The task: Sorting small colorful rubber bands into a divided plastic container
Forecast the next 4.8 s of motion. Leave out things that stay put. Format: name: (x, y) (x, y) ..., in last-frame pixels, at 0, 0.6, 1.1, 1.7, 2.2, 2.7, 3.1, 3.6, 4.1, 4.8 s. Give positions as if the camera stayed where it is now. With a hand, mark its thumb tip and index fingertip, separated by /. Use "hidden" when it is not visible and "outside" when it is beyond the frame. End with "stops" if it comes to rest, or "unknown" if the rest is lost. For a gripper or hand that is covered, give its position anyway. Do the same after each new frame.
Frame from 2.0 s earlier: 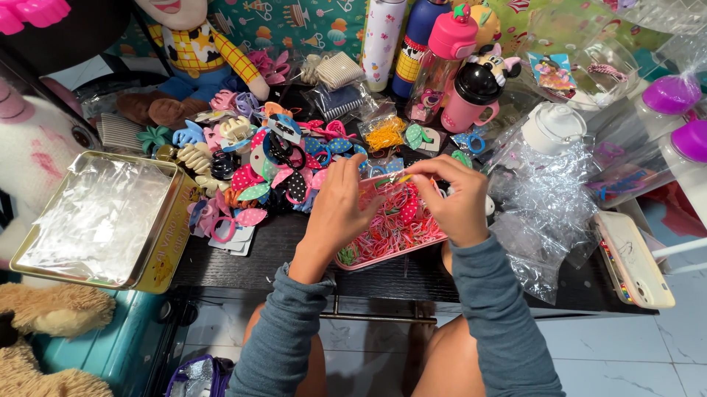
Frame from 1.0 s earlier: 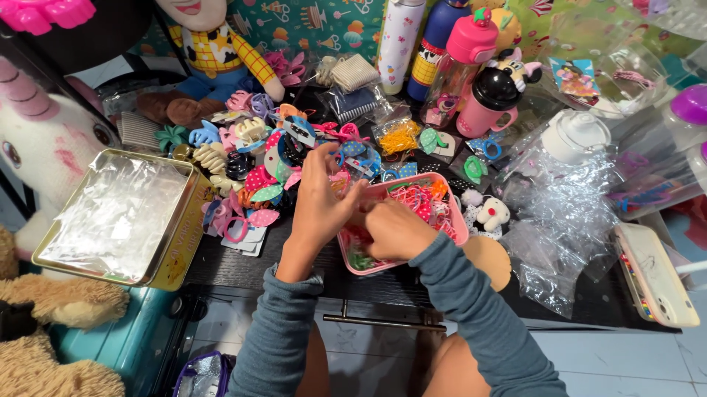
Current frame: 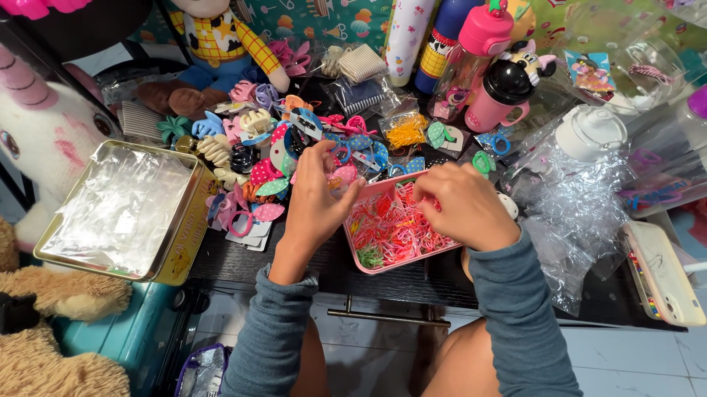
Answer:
small clear plastic bag: (344, 174) (351, 174) (355, 175) (360, 178) stops
left hand: (358, 182)/(333, 146) (363, 187)/(341, 150) (367, 187)/(345, 151) (371, 189)/(350, 152) stops
right hand: (420, 205)/(419, 202) (417, 214)/(422, 213) (413, 223)/(421, 222) (426, 211)/(431, 208) (429, 203)/(422, 208) (420, 207)/(426, 208) (428, 204)/(411, 197) (425, 203)/(417, 203) (426, 197)/(409, 194) (421, 196)/(416, 194)

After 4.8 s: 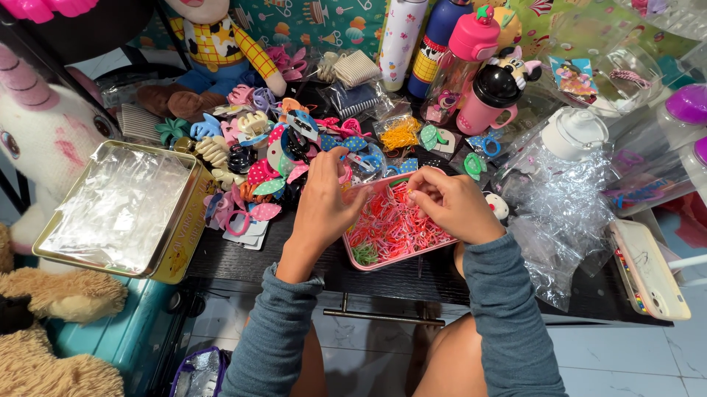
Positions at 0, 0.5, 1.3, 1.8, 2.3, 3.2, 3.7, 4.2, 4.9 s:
small clear plastic bag: (357, 178) (361, 180) (377, 186) (361, 180) (349, 177) (354, 177) stops
yellow rubber band: (409, 195) (412, 187) (390, 176) hidden hidden hidden hidden hidden hidden
yellow rubber band: hidden hidden hidden hidden hidden (392, 203) (381, 221) (383, 216) (386, 208)
left hand: (367, 190)/(347, 154) (370, 193)/(351, 154) (385, 204)/(373, 161) (375, 190)/(356, 152) (368, 185)/(342, 149) (366, 189)/(344, 152) (371, 189)/(352, 153) stops
right hand: (414, 195)/(410, 193) (417, 185)/(411, 185) (397, 170)/(391, 162) (419, 161)/(406, 157) (347, 232)/(351, 217) (403, 205)/(396, 200) (411, 202)/(403, 199) (388, 219)/(387, 213) (392, 209)/(389, 205)

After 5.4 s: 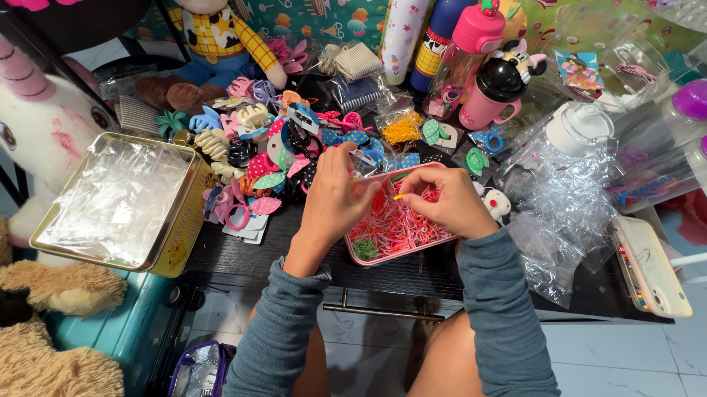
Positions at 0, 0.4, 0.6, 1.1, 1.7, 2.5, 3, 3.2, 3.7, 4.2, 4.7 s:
small clear plastic bag: (362, 175) (369, 177) (380, 179) (353, 171) (343, 171) (347, 172) (356, 172) (358, 173) (362, 174) (362, 176) (379, 179)
yellow rubber band: (398, 197) (410, 175) (401, 168) hidden hidden hidden hidden hidden hidden hidden hidden
left hand: (375, 186)/(356, 148) (379, 188)/(362, 150) (389, 192)/(374, 153) (367, 176)/(344, 144) (361, 175)/(338, 144) (364, 176)/(342, 145) (367, 178)/(348, 145) (369, 180)/(349, 147) (373, 182)/(355, 148) (374, 184)/(355, 148) (387, 192)/(370, 155)
right hand: (406, 200)/(401, 193) (414, 169)/(411, 163) (410, 161)/(401, 156) (391, 193)/(385, 193) (364, 219)/(368, 210) (451, 176)/(431, 174) (395, 212)/(397, 202) (394, 207)/(396, 204) (395, 211)/(393, 203) (396, 200)/(400, 201) (400, 158)/(394, 156)

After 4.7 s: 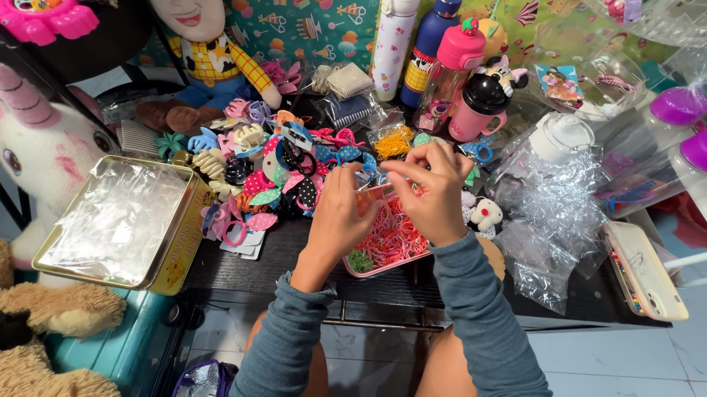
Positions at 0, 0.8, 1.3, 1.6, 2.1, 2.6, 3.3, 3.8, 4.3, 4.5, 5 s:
small clear plastic bag: (371, 192) (360, 190) (371, 192) (383, 197) (363, 191) (370, 192) (337, 182) (333, 182) (325, 183) (327, 185) (334, 186)
left hand: (379, 204)/(361, 169) (371, 195)/(351, 162) (382, 199)/(365, 165) (390, 208)/(377, 169) (372, 196)/(354, 162) (379, 199)/(361, 164) (353, 188)/(329, 156) (349, 190)/(325, 157) (340, 189)/(315, 157) (340, 190)/(317, 159) (347, 191)/(326, 159)
right hand: (389, 171)/(383, 169) (431, 217)/(436, 223) (435, 180)/(439, 182) (398, 191)/(399, 187) (410, 195)/(410, 192) (420, 175)/(422, 172) (373, 249)/(367, 232) (374, 234)/(369, 227) (408, 201)/(396, 200) (418, 201)/(405, 195) (374, 225)/(372, 225)

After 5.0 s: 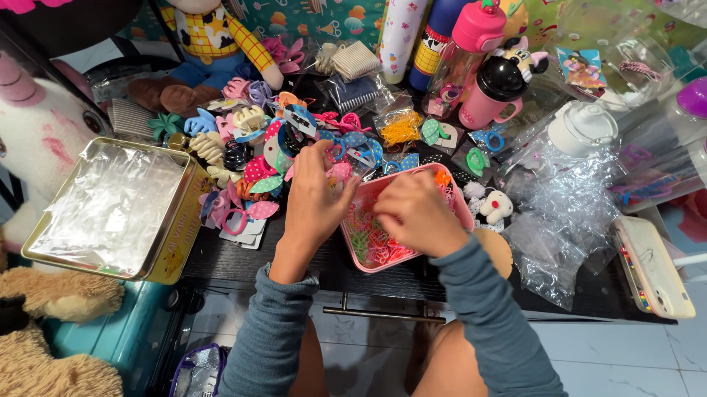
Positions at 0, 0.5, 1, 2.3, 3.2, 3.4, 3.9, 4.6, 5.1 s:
small clear plastic bag: (340, 174) (339, 175) (345, 174) (351, 175) (378, 186) (385, 187) (359, 173) stops
yellow rubber band: hidden hidden hidden (424, 196) (402, 174) hidden hidden hidden hidden
left hand: (354, 179)/(332, 146) (354, 181)/(333, 146) (359, 181)/(338, 147) (363, 182)/(342, 149) (388, 191)/(370, 151) (394, 194)/(379, 157) (370, 181)/(350, 147) stops
right hand: (381, 215)/(378, 215) (384, 213)/(381, 208) (433, 187)/(420, 189) (426, 198)/(426, 194) (419, 170)/(406, 166) (415, 173)/(400, 166) (431, 187)/(422, 185) (357, 222)/(374, 216) (365, 225)/(370, 217)

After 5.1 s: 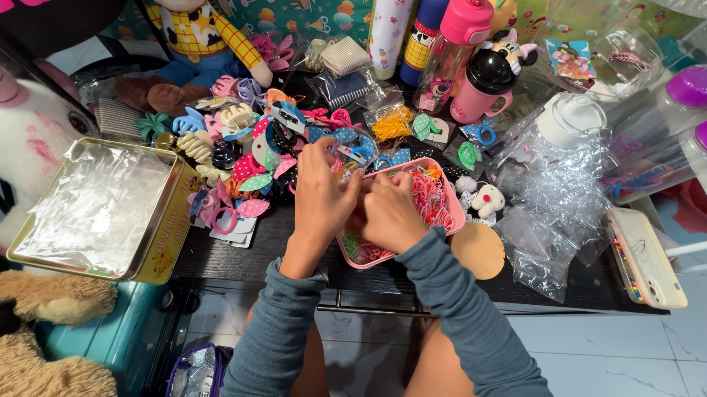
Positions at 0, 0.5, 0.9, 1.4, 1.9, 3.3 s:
small clear plastic bag: (345, 170) (344, 170) (357, 185) (359, 184) (362, 183) (335, 169)
left hand: (358, 174)/(334, 144) (356, 174)/(333, 144) (382, 184)/(367, 180) (377, 189)/(365, 182) (380, 189)/(365, 179) (356, 172)/(320, 144)
right hand: (357, 221)/(362, 213) (390, 194)/(390, 188) (397, 183)/(385, 172) (394, 186)/(389, 182) (387, 181)/(388, 182) (372, 223)/(373, 214)

